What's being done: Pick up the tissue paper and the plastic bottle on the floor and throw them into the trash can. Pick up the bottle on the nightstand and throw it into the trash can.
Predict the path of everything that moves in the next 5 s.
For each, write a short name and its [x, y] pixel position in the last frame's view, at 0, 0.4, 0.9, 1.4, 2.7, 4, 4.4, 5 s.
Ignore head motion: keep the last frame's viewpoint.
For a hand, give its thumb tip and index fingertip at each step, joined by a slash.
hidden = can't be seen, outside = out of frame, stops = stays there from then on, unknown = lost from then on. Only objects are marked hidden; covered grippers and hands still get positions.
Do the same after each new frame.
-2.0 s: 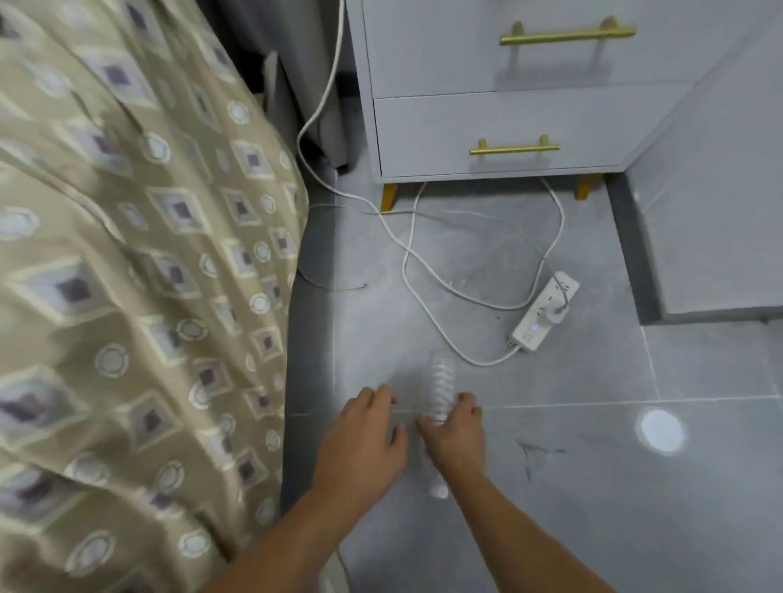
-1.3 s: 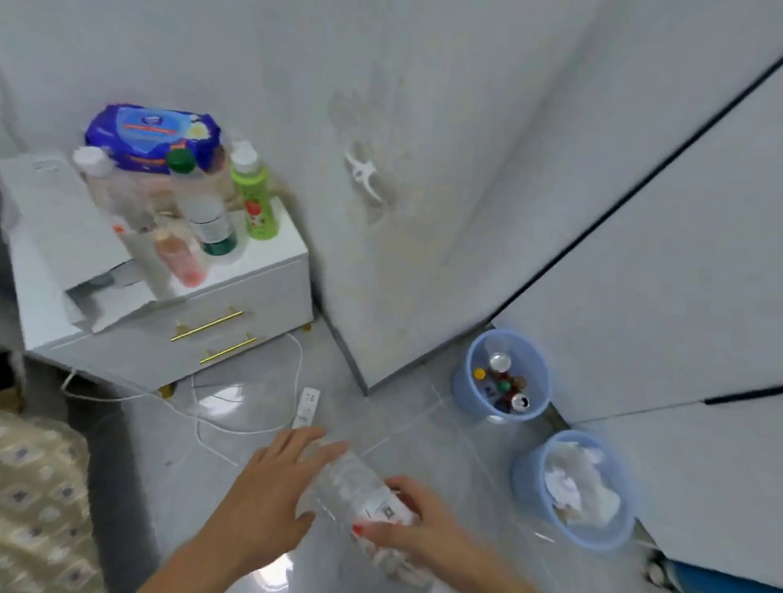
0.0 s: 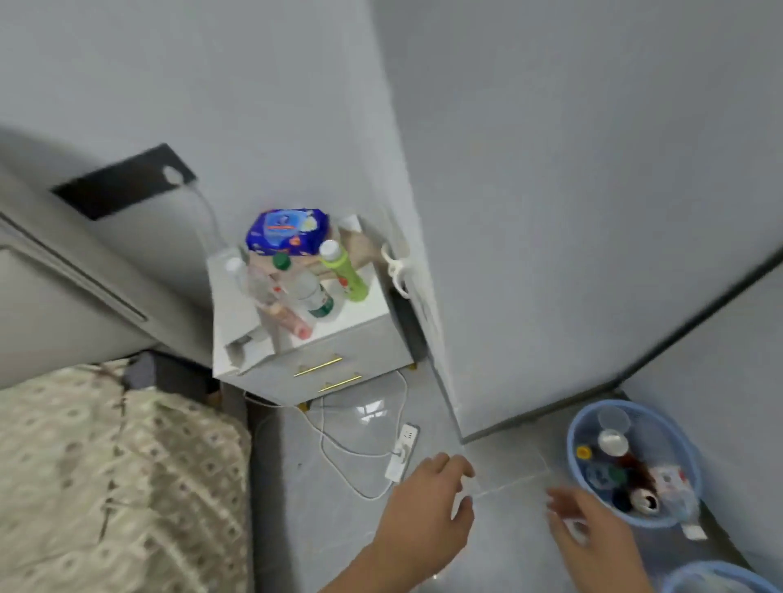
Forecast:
clear bottle with green cap: [305, 289] [305, 289] [306, 290] [304, 312] [595, 472] [586, 457] stops
lime green bottle with white cap: [345, 273] [345, 273] [344, 273] [356, 319] [640, 500] [606, 457] [616, 469] [616, 463]
left hand: [471, 493]/[476, 467] [286, 418]/[288, 405] [274, 255]/[274, 238] [272, 290]/[265, 282] [606, 486]/[600, 471] [593, 472]/[588, 435] [574, 479]/[566, 448] [247, 415]/[247, 398]
right hand: [552, 536]/[541, 503] [350, 435]/[330, 415] [313, 264]/[314, 230] [318, 317]/[328, 299] [663, 512]/[690, 508] [605, 467]/[629, 449] [608, 493]/[627, 474] [286, 427]/[288, 412]

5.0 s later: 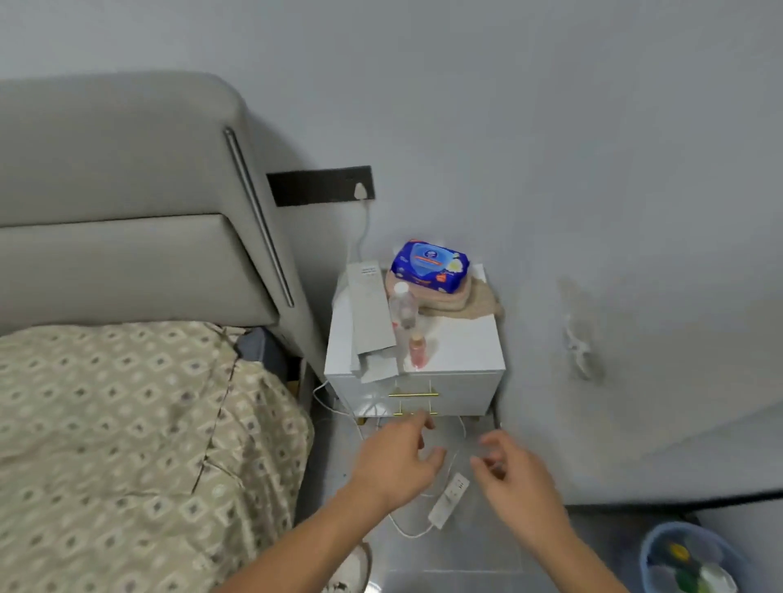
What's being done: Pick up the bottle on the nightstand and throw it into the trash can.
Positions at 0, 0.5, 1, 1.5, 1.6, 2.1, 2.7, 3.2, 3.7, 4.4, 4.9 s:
clear bottle with white cap: [404, 308] [398, 309] [412, 308] [457, 401] [492, 452] outside outside outside outside outside outside
small pink bottle: [418, 350] [404, 338] [410, 342] [489, 454] [543, 516] outside outside outside outside outside outside
left hand: [445, 446]/[436, 427] [399, 317]/[390, 292] [412, 318]/[412, 287] [470, 419]/[465, 374] [511, 483]/[503, 429] outside outside outside outside outside outside
right hand: [472, 467]/[475, 455] [406, 345]/[418, 329] [412, 353]/[415, 339] [479, 459]/[491, 450] [521, 518]/[538, 508] outside outside outside outside outside outside

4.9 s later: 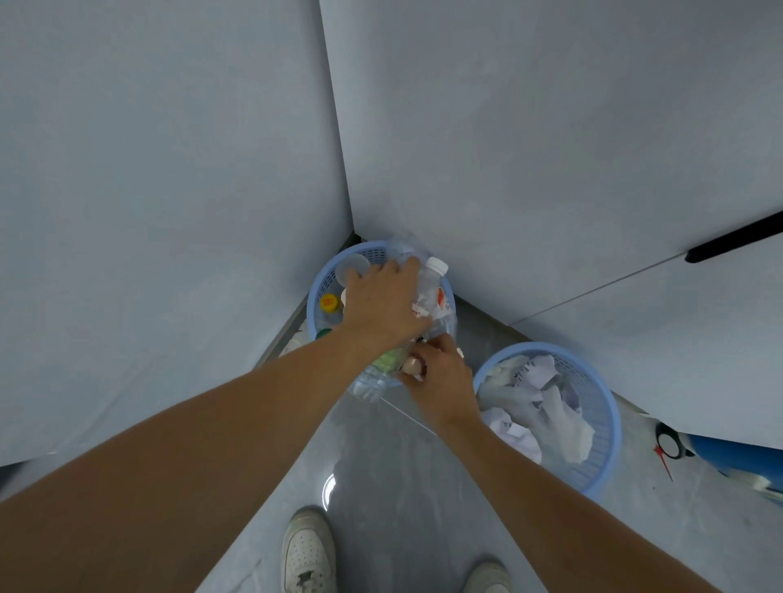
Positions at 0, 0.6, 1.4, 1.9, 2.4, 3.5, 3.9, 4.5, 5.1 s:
clear ribbed plastic bottle with red and white label: [443, 303] [443, 303] [443, 303] [443, 303] hidden [403, 303] [383, 240] [378, 243] [398, 247]
left hand: [437, 312]/[414, 260] [425, 327]/[405, 280] [408, 323]/[408, 271] [413, 348]/[405, 298] [376, 424]/[385, 407] [274, 374]/[273, 361] [275, 342]/[268, 329] [254, 343]/[245, 328] unknown
right hand: [399, 369]/[407, 354] [402, 374]/[409, 357] [396, 366]/[408, 358] [494, 369]/[495, 339] [460, 349]/[462, 317] [404, 341]/[405, 291] [388, 260]/[397, 228] [400, 277]/[393, 252] unknown

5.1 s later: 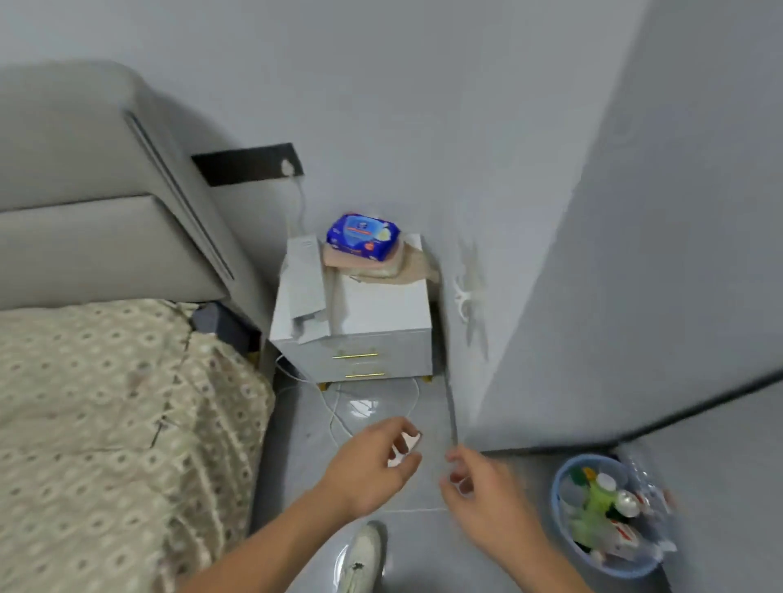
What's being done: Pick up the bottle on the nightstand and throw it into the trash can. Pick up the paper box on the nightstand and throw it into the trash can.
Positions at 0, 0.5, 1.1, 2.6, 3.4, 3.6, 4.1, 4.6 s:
long white paper box with open flap: [307, 281] [307, 281] [308, 279] outside outside outside outside outside
long white paper box: hidden [262, 308] [283, 293] outside outside outside outside outside
left hand: [422, 453]/[419, 437] [264, 340]/[261, 328] [298, 320]/[290, 300] outside outside outside outside outside
right hand: [441, 480]/[444, 465] [285, 316]/[309, 297] [287, 303]/[308, 269] outside outside outside outside outside

